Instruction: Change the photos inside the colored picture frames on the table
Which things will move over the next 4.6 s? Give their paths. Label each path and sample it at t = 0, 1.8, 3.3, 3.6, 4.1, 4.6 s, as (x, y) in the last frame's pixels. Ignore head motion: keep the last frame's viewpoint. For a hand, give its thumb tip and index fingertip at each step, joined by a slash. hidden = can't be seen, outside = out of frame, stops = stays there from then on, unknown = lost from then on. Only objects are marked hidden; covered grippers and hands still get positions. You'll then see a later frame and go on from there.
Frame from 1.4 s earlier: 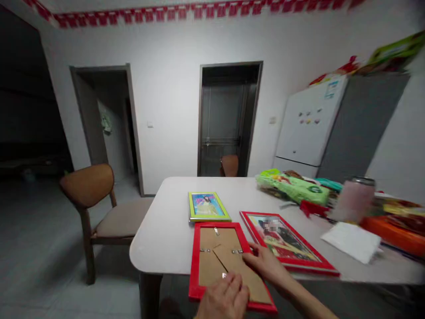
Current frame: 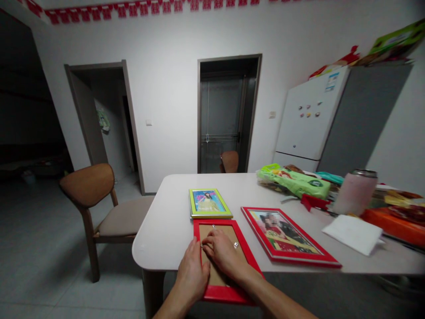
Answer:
red picture frame: (224, 257) (226, 258) hidden (230, 249) (230, 255) (231, 257)
brown backing board of the red frame: (220, 254) (214, 248) (156, 249) stops
purple wedding photo with cream back: hidden hidden (221, 244) (212, 223) (190, 252) (191, 253)
left hand: (204, 262)/(200, 241) (203, 248)/(202, 239) (246, 266)/(232, 235) (223, 246)/(227, 220) (166, 262)/(164, 242) (172, 267)/(175, 245)
right hand: (203, 245)/(201, 248) (230, 252)/(220, 238) unknown

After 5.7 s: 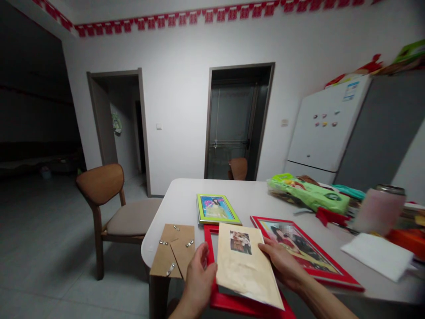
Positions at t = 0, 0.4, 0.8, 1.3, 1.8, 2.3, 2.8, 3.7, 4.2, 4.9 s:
brown backing board of the red frame: (175, 250) (175, 250) (175, 250) (175, 248) (183, 243) (237, 261) (241, 261) (243, 261) (238, 258) (231, 260)
purple wedding photo with cream back: (245, 261) (239, 258) (236, 259) (233, 261) (299, 241) stops
left hand: (217, 264)/(208, 242) (230, 307)/(223, 265) (233, 311)/(225, 268) (198, 304)/(197, 258) (176, 274)/(177, 250) (235, 298)/(229, 273) (243, 318)/(226, 267) (240, 318)/(225, 267) outside/(228, 265) outside/(229, 266)
right hand: (255, 245)/(245, 235) (246, 243)/(237, 242) (245, 245)/(246, 248) (229, 249)/(227, 241) (202, 272)/(194, 245) (263, 288)/(249, 268) (250, 259)/(244, 252) (247, 294)/(237, 296) (229, 263)/(219, 258) (218, 248)/(216, 254)

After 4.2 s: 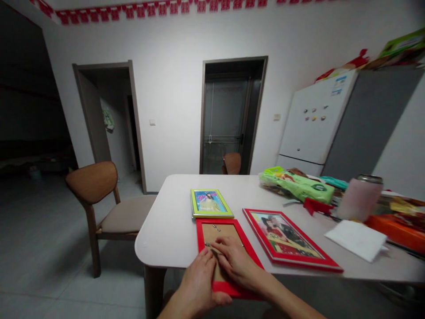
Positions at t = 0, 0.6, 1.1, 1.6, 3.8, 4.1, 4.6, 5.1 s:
red picture frame: (226, 253) (227, 254) (227, 255) (226, 256) (287, 232) stops
lime green picture frame: (211, 202) (211, 202) (211, 202) (211, 202) (211, 201) (210, 213) (233, 235) (233, 258)
brown backing board of the green frame: hidden hidden hidden hidden hidden hidden (233, 233) (232, 255)
blue photo of a woman in a yellow dress: (211, 202) (211, 202) (211, 202) (211, 202) (211, 201) (211, 212) hidden hidden
left hand: (231, 307)/(220, 256) (230, 308)/(221, 257) (230, 308)/(218, 262) (237, 312)/(227, 263) unknown
right hand: (220, 255)/(211, 250) (210, 241)/(209, 247) (215, 231)/(214, 233) (222, 220)/(221, 224) (217, 220)/(212, 209) (215, 235)/(210, 226) (250, 221)/(241, 213) (249, 253)/(239, 242)

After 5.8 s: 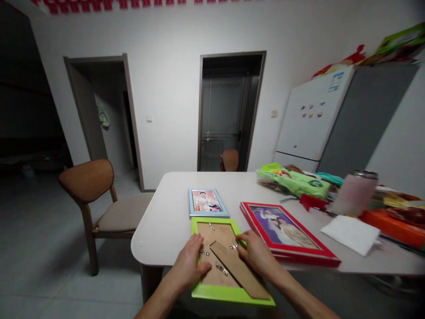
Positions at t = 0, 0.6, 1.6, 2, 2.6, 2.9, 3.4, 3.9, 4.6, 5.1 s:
lime green picture frame: (224, 257) (222, 252) (221, 253) (222, 254) (223, 255) (221, 271) (220, 255) (228, 254) (228, 245) (226, 255)
brown backing board of the green frame: (223, 254) (220, 250) (218, 253) (220, 253) (217, 246) (200, 230) (161, 243) (166, 243) (157, 243) (157, 243)
blue photo of a woman in a yellow dress: hidden hidden hidden hidden hidden (209, 267) (209, 267) (209, 267) (203, 221) (184, 248)
left hand: (206, 266)/(202, 238) (204, 263)/(198, 232) (205, 263)/(200, 232) (205, 263)/(200, 231) (204, 253)/(197, 231) (190, 227)/(191, 230) (150, 231)/(148, 237) (148, 235)/(147, 227) (203, 247)/(208, 224) (167, 258)/(169, 246)
right hand: (239, 245)/(234, 240) (213, 243)/(210, 241) (211, 225)/(210, 224) (214, 230)/(212, 226) (225, 250)/(221, 246) (208, 236)/(205, 228) (235, 247)/(234, 233) (244, 242)/(243, 223) (238, 230)/(240, 215) (241, 238)/(240, 229)

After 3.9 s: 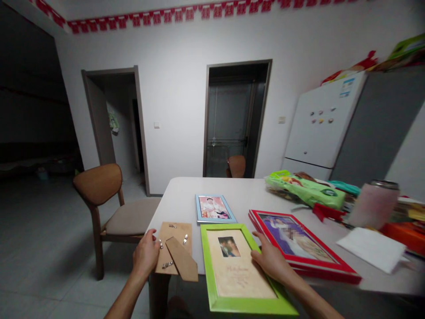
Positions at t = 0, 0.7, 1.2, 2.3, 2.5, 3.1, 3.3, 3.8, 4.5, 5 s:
lime green picture frame: (238, 263) (238, 254) (236, 264) stops
brown backing board of the green frame: (175, 248) (170, 247) (170, 247) (170, 247) (170, 247) (170, 247) (170, 247) (170, 247) (173, 245) (185, 243)
blue photo of a woman in a yellow dress: (236, 261) (215, 226) (197, 254) (198, 236) (200, 237) (239, 258) (236, 257) (235, 260) (234, 256) (234, 256)
left hand: (158, 240)/(157, 231) (214, 253)/(219, 231) (177, 263)/(178, 251) (195, 260)/(201, 238) (195, 240)/(194, 228) (219, 290)/(211, 256) (228, 305)/(216, 264) outside/(223, 268) (179, 291)/(175, 252) (180, 271)/(181, 249)
right hand: (255, 251)/(253, 231) (248, 238)/(250, 223) (252, 247)/(250, 238) (206, 229)/(204, 229) (213, 232)/(209, 235) (246, 244)/(236, 233) (244, 241)/(236, 239) (241, 241)/(245, 245) (201, 257)/(199, 248) (205, 267)/(196, 242)

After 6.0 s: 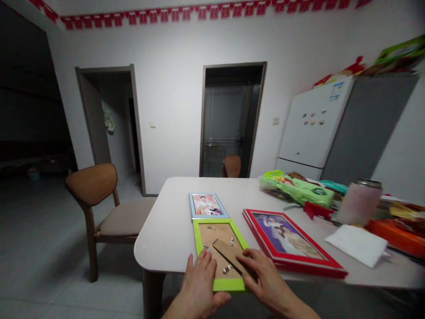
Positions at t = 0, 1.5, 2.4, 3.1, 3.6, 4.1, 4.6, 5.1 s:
lime green picture frame: (221, 252) (219, 250) (219, 253) (221, 257) (235, 242) (285, 215) (289, 226) (289, 229)
brown backing board of the green frame: (220, 249) (219, 248) (215, 251) (220, 254) (240, 241) hidden hidden hidden
blue photo of a woman in a yellow dress: hidden hidden hidden hidden hidden (285, 214) (288, 225) (289, 228)
left hand: (228, 295)/(219, 262) (220, 297)/(216, 265) (218, 299)/(214, 266) (219, 310)/(216, 272) (237, 276)/(236, 265) (290, 236)/(262, 211) (276, 248)/(272, 234) (218, 242)/(213, 227)
right hand: (245, 271)/(236, 257) (233, 279)/(221, 270) unknown

